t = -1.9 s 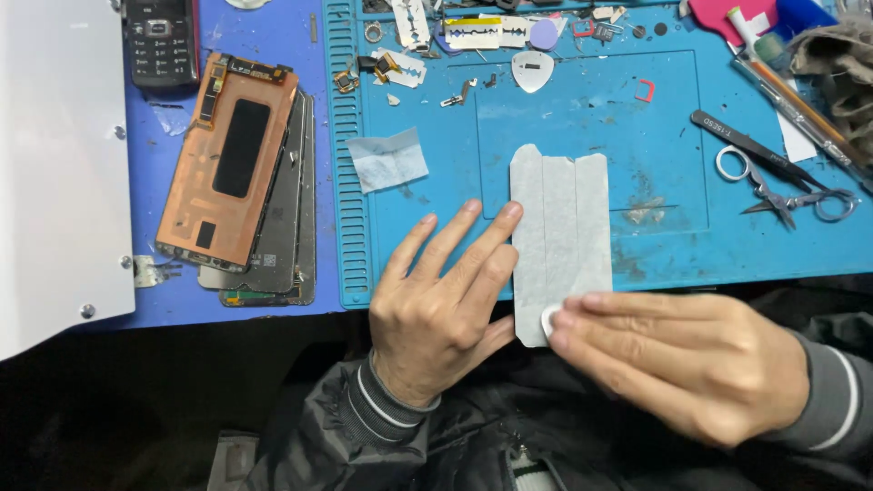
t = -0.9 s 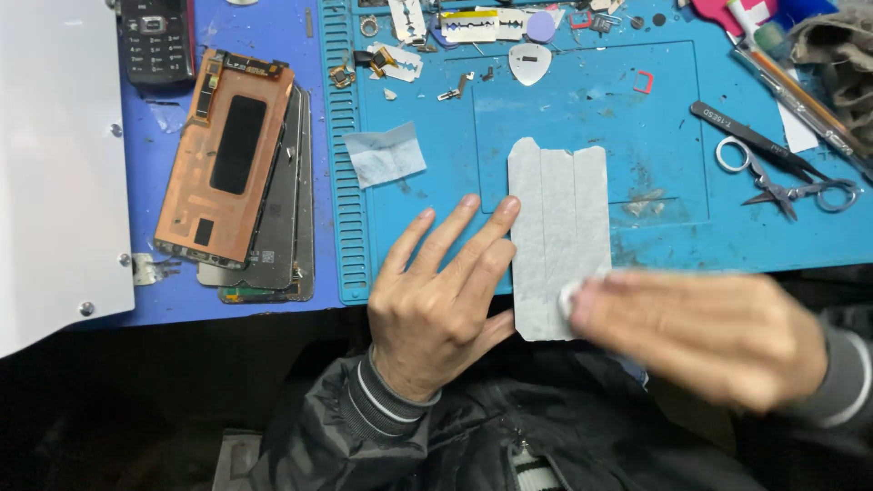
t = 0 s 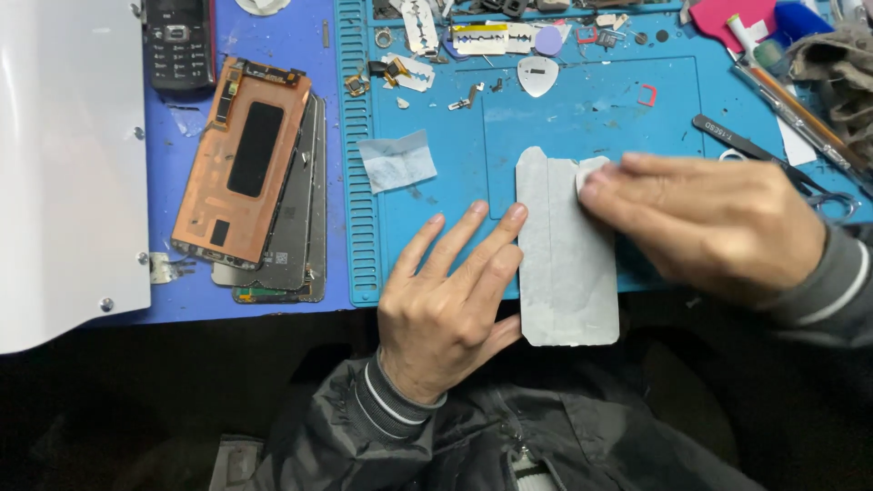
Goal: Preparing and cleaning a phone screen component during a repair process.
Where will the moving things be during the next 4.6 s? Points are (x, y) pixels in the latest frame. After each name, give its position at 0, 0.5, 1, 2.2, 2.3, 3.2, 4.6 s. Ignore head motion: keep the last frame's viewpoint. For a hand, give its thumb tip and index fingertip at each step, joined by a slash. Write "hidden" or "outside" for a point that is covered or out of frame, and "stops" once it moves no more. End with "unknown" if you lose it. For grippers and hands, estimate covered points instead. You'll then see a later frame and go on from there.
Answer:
white plastic pick: (584, 180) (549, 198) (548, 277) (518, 255) (528, 231) (598, 229) (552, 289)
left hand: (523, 298)/(514, 251) (542, 294)/(511, 221) (555, 295)/(508, 220) (531, 291)/(504, 267) (541, 297)/(496, 280) (533, 294)/(525, 227) (533, 284)/(528, 224)
right hand: (605, 244)/(578, 223) (581, 266)/(547, 243) (585, 320)/(559, 290) (560, 288)/(525, 251) (569, 286)/(534, 248) (613, 301)/(586, 269) (595, 323)/(572, 297)

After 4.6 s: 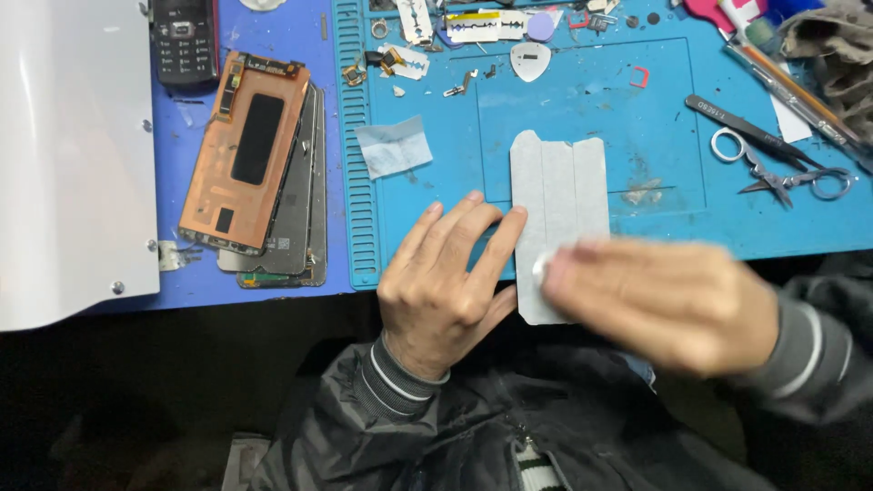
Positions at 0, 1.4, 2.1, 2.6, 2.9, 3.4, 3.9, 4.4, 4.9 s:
phone screen covered in white tape: (561, 229) (600, 180) (560, 258) (576, 370) (565, 316) (556, 280) stops
white plastic pick: (543, 270) (687, 161) (682, 177) (669, 184) (669, 181) (666, 186) (556, 271) (546, 294) (553, 277)
left hand: (526, 268)/(518, 208) (527, 219)/(542, 202) (584, 307)/(592, 301) (571, 409)/(567, 416) (591, 336)/(604, 339) (567, 314)/(580, 307) (549, 326)/(554, 330) stops
right hand: (585, 301)/(562, 276) (719, 207)/(717, 159) (710, 193)/(704, 167) (700, 202)/(690, 176) (699, 193)/(689, 174) (698, 200)/(683, 176) (584, 312)/(563, 284) (585, 317)/(557, 291) (596, 300)/(568, 274)

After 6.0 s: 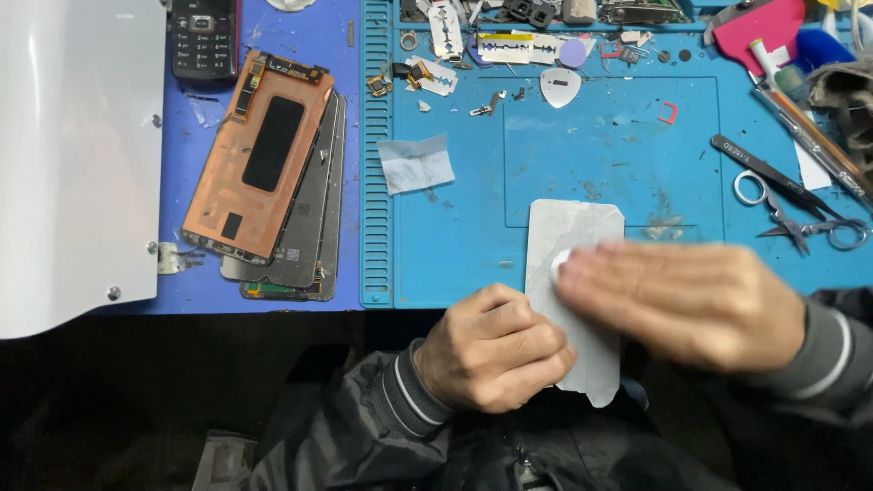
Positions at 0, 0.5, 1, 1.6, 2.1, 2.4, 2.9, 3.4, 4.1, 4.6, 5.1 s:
white plastic pick: (561, 266) (548, 282) (561, 227) (552, 210) (536, 215) (541, 208) (535, 211) (526, 251) (536, 287) (538, 274) (535, 248)
left hand: (566, 340)/(568, 351) (571, 340)/(569, 354) (545, 345)/(549, 344) (543, 344)/(541, 348) (544, 348)/(543, 349) (545, 348)/(545, 350) (542, 348)/(545, 350) (542, 350)/(544, 355) (551, 357)/(540, 366) (555, 346)/(533, 355) (551, 345)/(532, 358)
right hand: (607, 307)/(573, 274) (599, 312)/(562, 281) (600, 268)/(566, 237) (586, 280)/(553, 249) (571, 285)/(536, 260) (574, 273)/(541, 241) (569, 276)/(533, 245) (576, 307)/(535, 277) (581, 323)/(551, 288) (574, 317)/(547, 276) (570, 298)/(542, 255)

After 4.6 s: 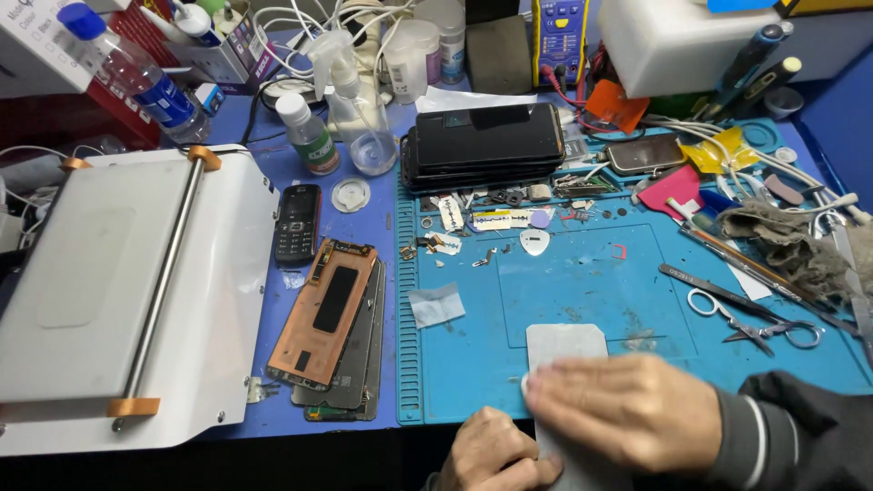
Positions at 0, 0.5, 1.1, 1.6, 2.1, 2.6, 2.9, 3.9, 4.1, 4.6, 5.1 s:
phone screen covered in white tape: (574, 412) (573, 418) (571, 412) (572, 411) (567, 404) (571, 403) (570, 402) (570, 403) (569, 403) (574, 409) (595, 441)
white plastic pick: (528, 386) (521, 365) (520, 414) (530, 428) (534, 404) (553, 415) (566, 351) (545, 384) (544, 391) (752, 282) (557, 286)
left hand: (561, 457)/(545, 470) (558, 457)/(545, 473) (556, 458)/(544, 475) (561, 459)/(546, 472) (551, 450)/(541, 464) (550, 453)/(549, 462) (551, 454)/(550, 462) (550, 453)/(549, 461) (550, 450)/(545, 460) (553, 458)/(553, 466) outside
right hand: (563, 420)/(534, 387) (555, 403)/(526, 370) (561, 439)/(532, 406) (574, 451)/(545, 418) (575, 425)/(546, 394) (595, 429)/(566, 405) (612, 391)/(578, 366) (588, 407)/(556, 379) (581, 408)/(553, 385) (775, 296)/(761, 260) (597, 300)/(576, 280)

